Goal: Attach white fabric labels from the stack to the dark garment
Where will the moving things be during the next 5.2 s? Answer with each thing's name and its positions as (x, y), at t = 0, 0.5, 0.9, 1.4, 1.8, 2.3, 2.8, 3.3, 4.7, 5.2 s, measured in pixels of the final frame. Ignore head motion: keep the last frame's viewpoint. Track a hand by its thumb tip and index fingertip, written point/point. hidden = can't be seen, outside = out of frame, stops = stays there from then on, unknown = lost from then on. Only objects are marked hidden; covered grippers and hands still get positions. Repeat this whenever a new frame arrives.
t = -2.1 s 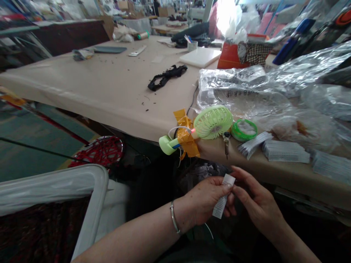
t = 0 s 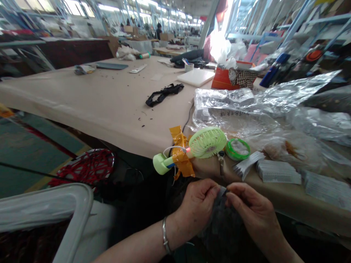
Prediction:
white fabric label bundle: hidden hidden hidden (252, 185) (248, 212) (250, 216) (248, 218) (241, 221) (238, 227) (233, 235)
white fabric label: hidden hidden hidden hidden hidden (274, 191) (247, 220) hidden hidden hidden
left hand: (217, 189)/(221, 199) (208, 202)/(213, 201) (213, 208)/(219, 212) (244, 198)/(249, 209) (248, 197)/(254, 203) (254, 204)/(260, 209) (257, 205)/(257, 209) (244, 203)/(250, 211) (248, 208)/(252, 221) (253, 228)/(249, 237)
right hand: (228, 196)/(226, 195) (242, 155)/(240, 148) (250, 184)/(248, 174) (259, 200)/(251, 196) (268, 201)/(272, 183) (278, 205)/(271, 200) (256, 231)/(245, 231) (314, 212)/(318, 196) (251, 212)/(249, 207) (242, 217)/(238, 217)

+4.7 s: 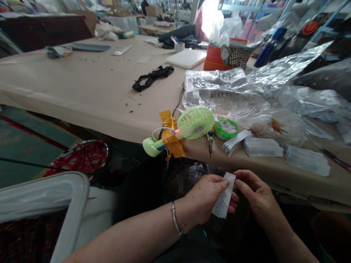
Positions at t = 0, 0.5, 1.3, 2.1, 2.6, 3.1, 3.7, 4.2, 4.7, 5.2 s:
white fabric label bundle: (224, 196) (218, 202) (218, 203) (215, 201) (211, 188) (214, 187) (214, 178) (208, 165) (210, 165) (210, 162)
left hand: (232, 179)/(236, 190) (234, 193)/(231, 201) (236, 193)/(231, 203) (230, 195)/(228, 200) (218, 174)/(221, 178) (224, 179)/(225, 184) (225, 179)/(223, 191) (210, 169)/(213, 173) (207, 161)/(210, 168) (207, 159)/(210, 167)
right hand: (236, 183)/(234, 179) (227, 187)/(224, 188) (230, 193)/(224, 180) (227, 194)/(221, 180) (208, 207)/(221, 175) (211, 207)/(224, 173) (219, 176)/(218, 178) (211, 164)/(213, 170) (212, 161)/(211, 166) (213, 159)/(212, 163)

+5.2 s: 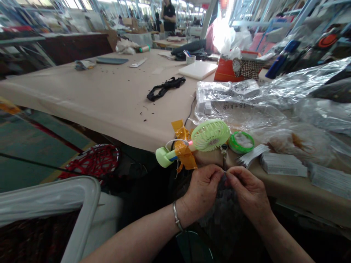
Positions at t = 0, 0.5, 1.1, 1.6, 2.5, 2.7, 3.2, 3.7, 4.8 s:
white fabric label bundle: hidden hidden (250, 170) (246, 202) (249, 209) (249, 209) (242, 211) (239, 215) (239, 219)
white fabric label: hidden hidden hidden hidden hidden hidden (314, 190) (251, 209) hidden
left hand: (222, 173)/(225, 183) (216, 184)/(221, 182) (240, 193)/(240, 200) (253, 188)/(257, 194) (259, 193)/(257, 199) (259, 196)/(256, 200) (246, 196)/(253, 203) (254, 201)/(256, 205) (254, 203)/(254, 215)
right hand: (229, 175)/(227, 179) (248, 185)/(247, 182) (255, 179)/(253, 179) (273, 191)/(275, 174) (255, 221)/(245, 222) (259, 225)/(249, 220) (319, 203)/(317, 189) (261, 216)/(253, 216) (249, 202)/(249, 205)

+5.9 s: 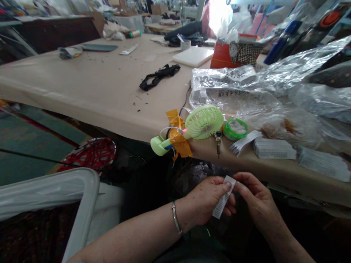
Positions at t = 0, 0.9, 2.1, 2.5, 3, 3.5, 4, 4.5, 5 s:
white fabric label bundle: (223, 197) (219, 167) (216, 172) hidden hidden hidden hidden hidden hidden
white fabric label bundle: hidden hidden hidden hidden (240, 153) (236, 174) (223, 192) (219, 198) (225, 201)
left hand: (237, 183)/(237, 193) (217, 164)/(220, 170) (212, 166)/(215, 174) (209, 175)/(214, 177) (228, 181)/(232, 187) (235, 163)/(242, 175) (233, 180)/(233, 185) (227, 185)/(226, 184) (230, 185)/(232, 188)
right hand: (235, 183)/(232, 179) (221, 165)/(221, 167) (224, 172)/(223, 170) (237, 161)/(238, 150) (241, 161)/(241, 156) (244, 192)/(238, 192) (239, 137)/(242, 123) (284, 159)/(281, 156) (269, 167)/(268, 157)

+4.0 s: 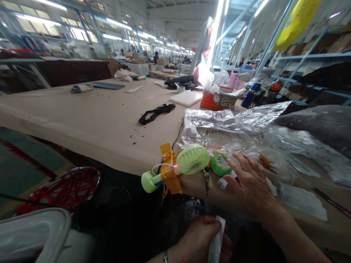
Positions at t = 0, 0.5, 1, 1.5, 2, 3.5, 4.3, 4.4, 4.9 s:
white fabric label bundle: (216, 240) (212, 248) (219, 252) (227, 253) (225, 245) (225, 254) (218, 251) (218, 252) (221, 262)
white fabric label: hidden hidden (253, 198) (234, 234) hidden hidden hidden hidden hidden
left hand: (225, 222)/(226, 229) (220, 229)/(219, 228) (223, 229)/(225, 233) (237, 230)/(237, 230) (232, 226)/(227, 229) (231, 233)/(236, 236) (229, 227)/(229, 233) (230, 230)/(230, 234) (236, 245)/(239, 256)
right hand: (226, 174)/(228, 160) (267, 198)/(265, 195) (257, 206)/(255, 195) (243, 249)/(233, 249) (231, 256)/(222, 253) unknown

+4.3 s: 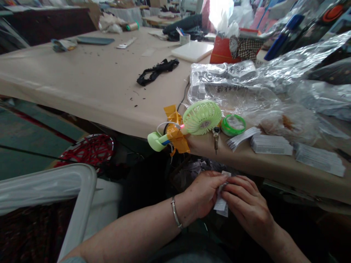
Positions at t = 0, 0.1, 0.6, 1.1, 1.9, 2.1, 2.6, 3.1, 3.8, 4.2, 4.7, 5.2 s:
white fabric label bundle: (222, 195) (222, 196) (224, 202) (223, 204) (216, 194) (215, 193) (214, 191) (213, 171) (216, 161) (216, 158) hidden hidden
left hand: (235, 179)/(234, 183) (235, 181)/(235, 184) (241, 192)/(242, 199) (241, 200)/(236, 206) (232, 188)/(229, 194) (231, 189)/(229, 194) (228, 181)/(227, 189) (218, 176)/(221, 180) (212, 157)/(215, 164) (212, 155)/(215, 162) (210, 167)/(214, 165) (217, 175)/(220, 180)
right hand: (229, 197)/(220, 196) (231, 198)/(223, 195) (231, 182)/(234, 186) (233, 202)/(220, 182) (227, 186)/(222, 172) (225, 186)/(222, 172) (225, 178)/(224, 178) (218, 169)/(218, 173) (218, 158)/(218, 160) (218, 156)/(218, 159) (237, 162)/(236, 155) (240, 159)/(237, 157)

